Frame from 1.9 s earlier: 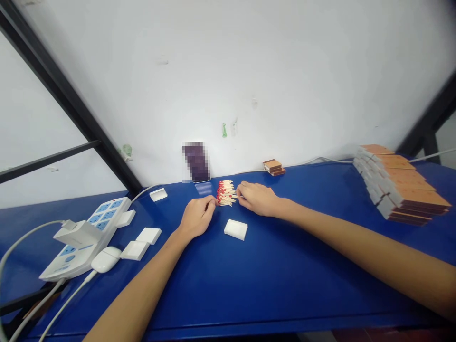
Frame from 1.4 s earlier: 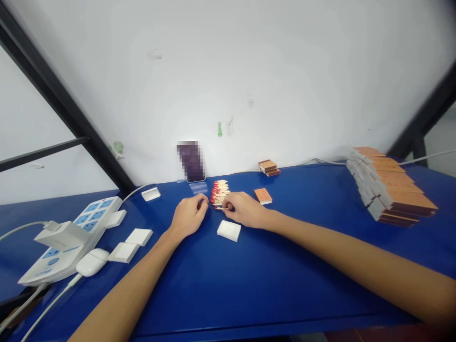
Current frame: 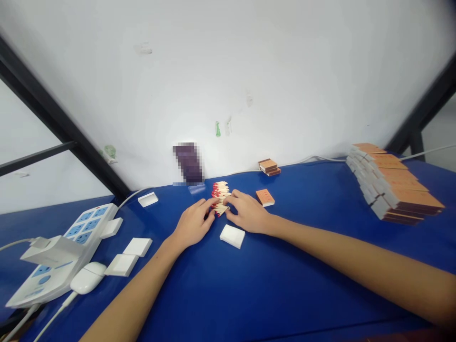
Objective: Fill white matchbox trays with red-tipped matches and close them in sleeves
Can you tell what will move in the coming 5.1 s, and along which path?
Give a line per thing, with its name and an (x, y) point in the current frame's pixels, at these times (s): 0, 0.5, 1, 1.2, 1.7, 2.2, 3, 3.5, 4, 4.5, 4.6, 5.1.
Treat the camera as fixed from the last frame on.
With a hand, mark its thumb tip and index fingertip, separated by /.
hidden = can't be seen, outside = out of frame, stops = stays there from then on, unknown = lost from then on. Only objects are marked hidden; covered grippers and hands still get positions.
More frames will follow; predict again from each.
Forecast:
left hand: (213, 211)/(220, 201) (210, 212)/(218, 203) (210, 211)/(218, 202) (208, 212)/(218, 203) (210, 211)/(215, 208) (231, 241)/(231, 233) (214, 211)/(214, 215) (210, 216)/(216, 215) stops
right hand: (228, 211)/(225, 207) (230, 212)/(228, 210) (230, 214)/(230, 214) (232, 212)/(228, 211) (231, 217)/(229, 219) (229, 219)/(231, 219) (231, 217)/(229, 217) (233, 214)/(228, 215) (229, 210)/(224, 210) (230, 223)/(239, 230) (230, 224)/(243, 230) (237, 235)/(240, 236)

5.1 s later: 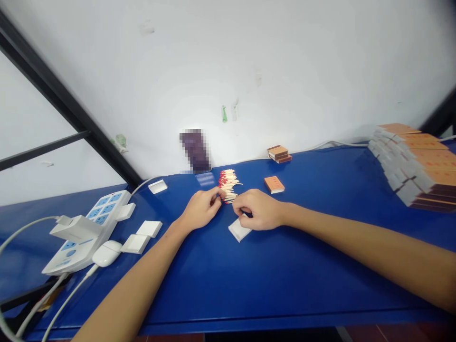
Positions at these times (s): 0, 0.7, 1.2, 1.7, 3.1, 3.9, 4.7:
right hand: (244, 219)/(247, 219) (243, 202)/(241, 204) (237, 201)/(235, 202) (237, 201)/(233, 201) (241, 206)/(231, 200) (239, 203)/(234, 203) (237, 205)/(235, 206)

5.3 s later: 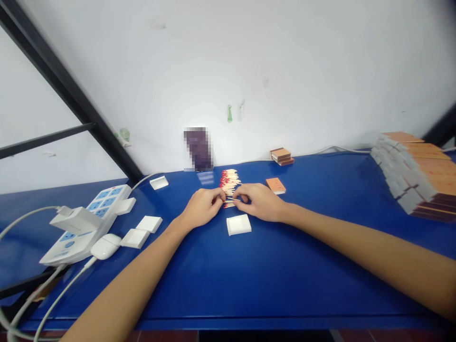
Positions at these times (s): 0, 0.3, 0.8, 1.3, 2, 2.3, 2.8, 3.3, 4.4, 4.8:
left hand: (219, 199)/(224, 203) (219, 199)/(225, 204) (217, 197)/(223, 197) (217, 197)/(223, 196) (218, 198)/(224, 199) (218, 198)/(225, 200) (218, 198)/(226, 197) (219, 199)/(229, 195) (229, 208)/(227, 205) (227, 205)/(226, 205)
right hand: (236, 202)/(236, 203) (238, 202)/(234, 203) (240, 199)/(229, 196) (239, 200)/(232, 199) (238, 201)/(231, 202) (238, 202)/(231, 202) (239, 200)/(231, 198) (239, 200)/(231, 198) (235, 203)/(234, 203) (236, 203)/(235, 205)

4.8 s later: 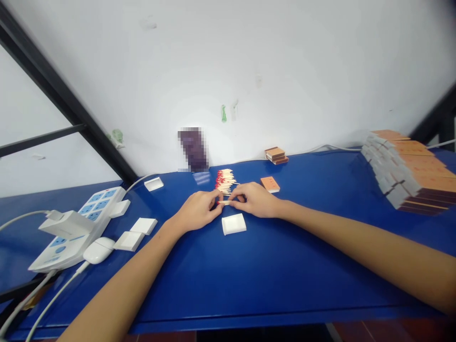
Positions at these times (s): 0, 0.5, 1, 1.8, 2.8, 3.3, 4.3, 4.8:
white matchbox tray: (234, 224) (234, 224) (234, 224) (235, 222) (237, 216) stops
small bunch of red-tipped matches: (225, 202) (225, 202) (227, 201) (233, 219) stops
left hand: (222, 205)/(221, 205) (223, 205)/(219, 206) (226, 205)/(221, 204) (232, 224)/(225, 229) (237, 226)/(230, 220) (238, 227)/(230, 220) (234, 226)/(227, 217) (221, 199)/(219, 201)
right hand: (232, 203)/(231, 204) (230, 202)/(232, 203) (231, 205)/(233, 204) (242, 223)/(252, 229) (246, 215)/(249, 223) (240, 212)/(238, 220) (236, 191)/(236, 195) (232, 194)/(228, 193)

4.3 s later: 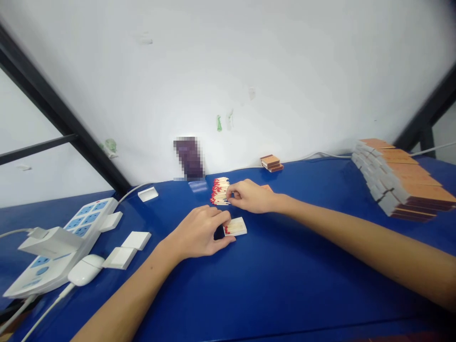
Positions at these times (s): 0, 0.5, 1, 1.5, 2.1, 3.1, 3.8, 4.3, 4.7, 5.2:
left hand: (232, 238)/(224, 229) (217, 210)/(216, 212) (209, 206)/(212, 206) (211, 208)/(214, 207) (211, 208)/(216, 206) (212, 209)/(222, 206) (211, 211)/(223, 210) (211, 211)/(221, 213) (217, 213)/(219, 212) (218, 212)/(218, 214)

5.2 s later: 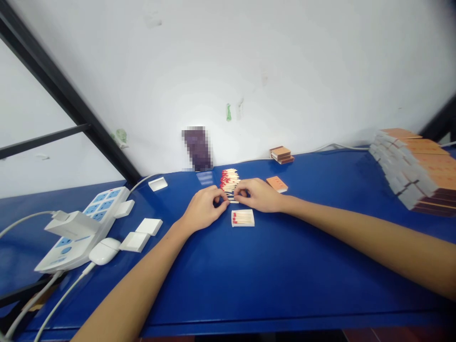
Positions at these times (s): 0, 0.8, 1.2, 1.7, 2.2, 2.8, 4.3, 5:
left hand: (227, 202)/(227, 203) (221, 198)/(225, 196) (218, 197)/(225, 198) (218, 197)/(225, 198) (219, 198)/(226, 195) (218, 197)/(226, 189) (217, 197)/(222, 194) (217, 197)/(222, 194)
right hand: (238, 197)/(238, 200) (239, 195)/(230, 195) (240, 195)/(233, 197) (237, 196)/(234, 198) (238, 196)/(238, 199) (242, 193)/(234, 192) (243, 194)/(234, 194) (242, 194)/(234, 196)

